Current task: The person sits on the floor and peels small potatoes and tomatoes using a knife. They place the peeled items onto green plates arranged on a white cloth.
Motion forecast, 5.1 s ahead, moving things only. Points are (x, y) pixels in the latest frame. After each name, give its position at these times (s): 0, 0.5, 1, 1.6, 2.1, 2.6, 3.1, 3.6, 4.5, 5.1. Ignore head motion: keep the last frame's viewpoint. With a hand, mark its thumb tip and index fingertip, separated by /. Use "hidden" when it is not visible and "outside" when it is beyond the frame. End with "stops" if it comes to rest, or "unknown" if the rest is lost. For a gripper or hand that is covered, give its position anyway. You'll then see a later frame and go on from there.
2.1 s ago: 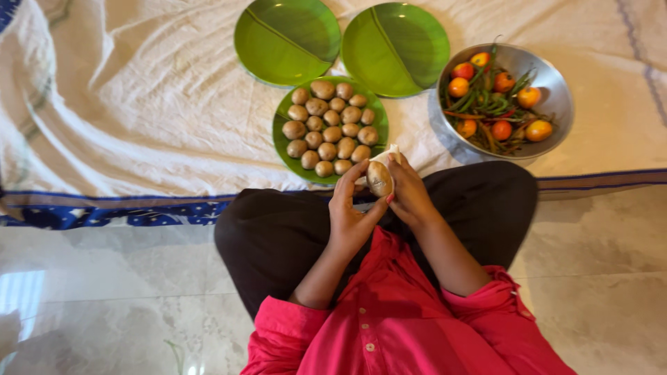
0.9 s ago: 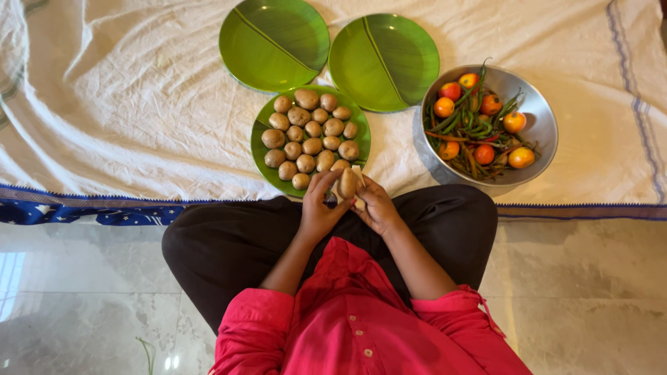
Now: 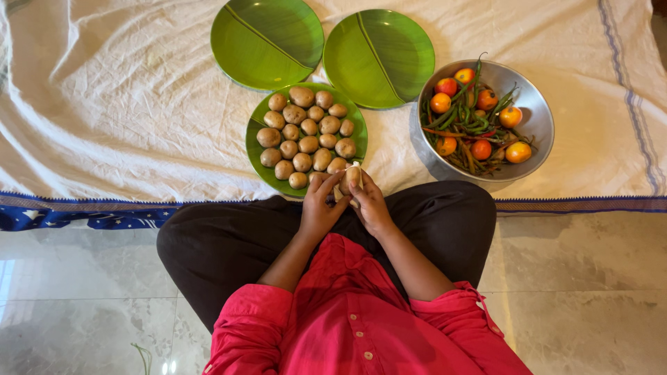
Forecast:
small brown potato: (353, 179) (347, 175) (347, 181) (347, 175) (341, 180) (351, 178) (338, 177) (350, 176) (352, 180) (343, 176)
left hand: (349, 198)/(342, 170) (347, 190)/(337, 168) (344, 197)/(341, 168) (343, 188)/(335, 168) (342, 193)/(338, 171) (342, 189)/(337, 175) (339, 191)/(329, 173) (345, 190)/(340, 181) (350, 197)/(344, 179) (347, 192)/(336, 171)

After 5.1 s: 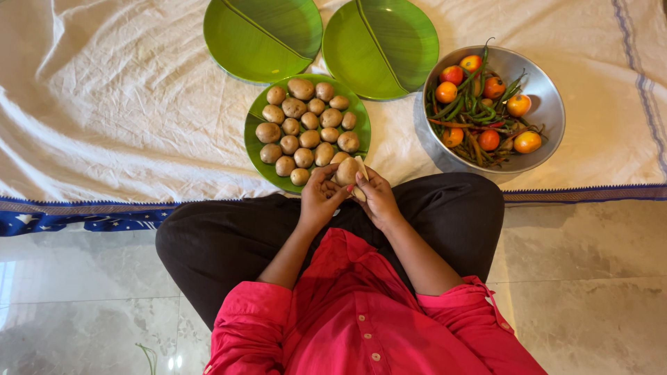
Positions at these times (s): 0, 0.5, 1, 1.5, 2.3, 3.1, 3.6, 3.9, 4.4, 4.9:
left hand: (351, 188)/(339, 166) (348, 192)/(341, 167) (350, 189)/(340, 167) (352, 187)/(338, 166) (347, 194)/(343, 167) (340, 182)/(336, 158) (344, 186)/(338, 168) (339, 180)/(333, 161) (345, 188)/(341, 164) (347, 187)/(340, 164)
right hand: (359, 173)/(350, 165) (357, 174)/(346, 165) (353, 176)/(351, 159) (358, 172)/(358, 158) (346, 182)/(355, 152) (361, 173)/(355, 158) (354, 177)/(348, 156) (355, 172)/(348, 158) (364, 169)/(354, 163) (361, 169)/(347, 163)

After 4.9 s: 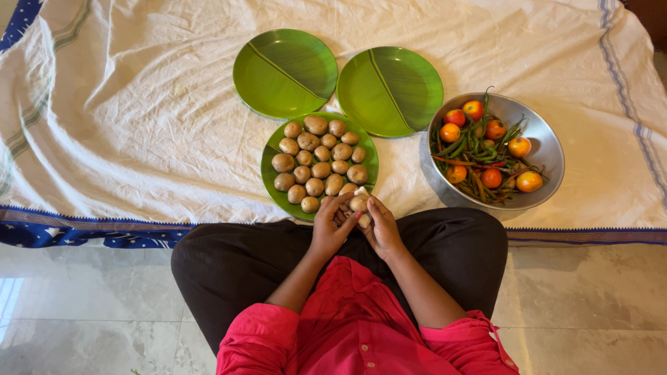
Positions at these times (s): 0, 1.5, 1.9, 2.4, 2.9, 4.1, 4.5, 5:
folded white tissue: (363, 198) (370, 199) (364, 195) (363, 200) (363, 214) (360, 208) (360, 199) (365, 205)
left hand: (358, 215)/(353, 194) (361, 218)/(349, 193) (360, 220)/(356, 196) (354, 219)/(346, 191) (358, 219)/(355, 198) (350, 218)/(349, 195) (348, 217)/(342, 192) (344, 215)/(340, 191)

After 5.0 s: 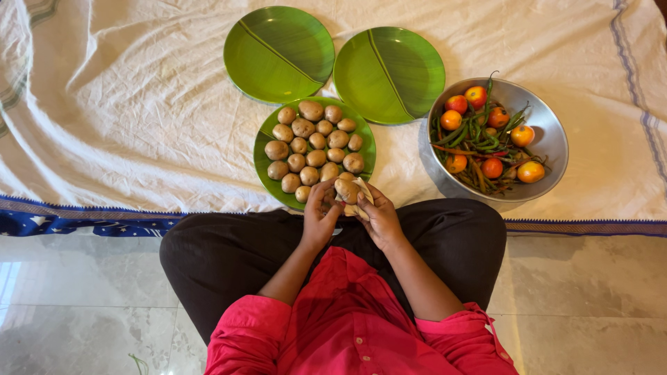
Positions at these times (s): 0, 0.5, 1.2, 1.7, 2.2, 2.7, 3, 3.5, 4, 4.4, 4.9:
small brown potato: (347, 191) (354, 194) (381, 145) (359, 129) (355, 130) (352, 131) (352, 131) (352, 131) (318, 88) (321, 64) (318, 53)
folded white tissue: (362, 195) (358, 199) (397, 144) (368, 125) (359, 126) (378, 127) (375, 204) (356, 202) (309, 152) (302, 123) (316, 118)
empty green leaf-pattern plate: (279, 54) (279, 54) (279, 54) (279, 54) (279, 54) (279, 54) (274, 61) (277, 44) (223, 34) (178, 85) (220, 83)
green plate of potatoes: (315, 153) (315, 153) (315, 153) (315, 153) (315, 153) (315, 153) (315, 153) (315, 147) (283, 104) (282, 72) (276, 58)
left hand: (340, 205)/(336, 180) (353, 208)/(351, 186) (357, 162)/(349, 145) (363, 160)/(361, 145) (364, 170)/(363, 146) (264, 127)/(256, 115) (249, 97)/(248, 102) (259, 76)/(262, 72) (209, 97)/(214, 94) (184, 136)/(186, 135) (197, 129)/(205, 130)
right hand: (360, 194)/(355, 181) (367, 191)/(355, 183) (393, 141)/(393, 136) (363, 132)/(369, 119) (358, 130)/(356, 120) (372, 127)/(381, 123) (369, 192)/(375, 193) (351, 191)/(349, 191) (314, 139)/(311, 142) (310, 110)/(308, 114) (315, 103)/(310, 106)

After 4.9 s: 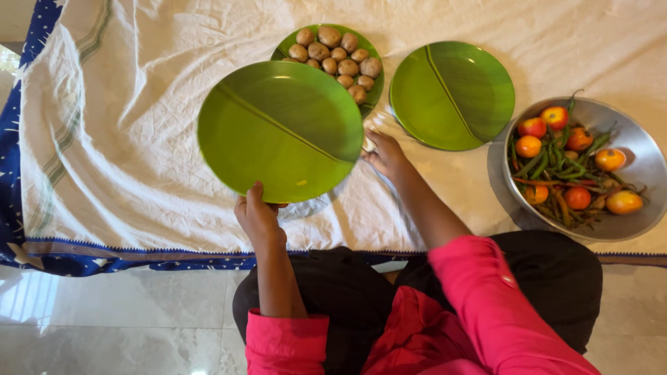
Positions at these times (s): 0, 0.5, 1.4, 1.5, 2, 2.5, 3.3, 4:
folded white tissue: (368, 144) (456, 213) (446, 202) (461, 200) (538, 157) (564, 157) (437, 239) (434, 229)
empty green leaf-pattern plate: (280, 131) (374, 198) (358, 188) (373, 196) stops
orange tomato: (528, 146) (528, 146) (528, 146) (528, 146) (535, 158) (556, 150) (419, 240) (422, 239)
left hand: (256, 183)/(263, 181) (314, 195)/(320, 202) (305, 189)/(291, 184) (323, 195)/(308, 181) (438, 321)/(433, 307) (421, 266)/(419, 264) (431, 263)/(416, 232) (417, 251)/(412, 233)
right hand: (367, 128)/(360, 130) (444, 209)/(438, 204) (440, 207)/(445, 193) (453, 207)/(460, 190) (533, 161)/(551, 142) (547, 160)/(578, 141) (434, 244)/(419, 227) (434, 236)/(422, 222)

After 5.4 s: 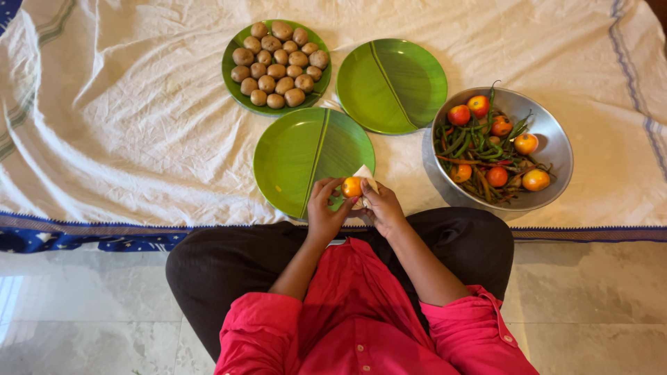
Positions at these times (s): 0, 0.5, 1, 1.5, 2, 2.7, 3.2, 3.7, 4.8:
folded white tissue: (365, 181) (363, 182) (358, 181) (362, 186) (355, 190) (359, 182) (357, 193) (359, 185) (362, 183)
orange tomato: (352, 187) (360, 190) (353, 189) (349, 191) (346, 195) (354, 197) (352, 199) (353, 201) (340, 188)
left hand: (355, 199)/(343, 180) (355, 205)/(349, 185) (355, 204)/(342, 182) (353, 202)/(342, 184) (351, 202)/(343, 183) (358, 207)/(350, 187) (347, 212)/(348, 187) (354, 210)/(352, 188) (336, 193)/(337, 178)
right hand: (365, 182)/(352, 183) (354, 192)/(352, 182) (362, 186)/(350, 180) (362, 189)/(352, 179) (354, 194)/(350, 180) (364, 186)/(349, 185) (344, 202)/(350, 184) (361, 189)/(352, 183) (372, 178)/(362, 174)

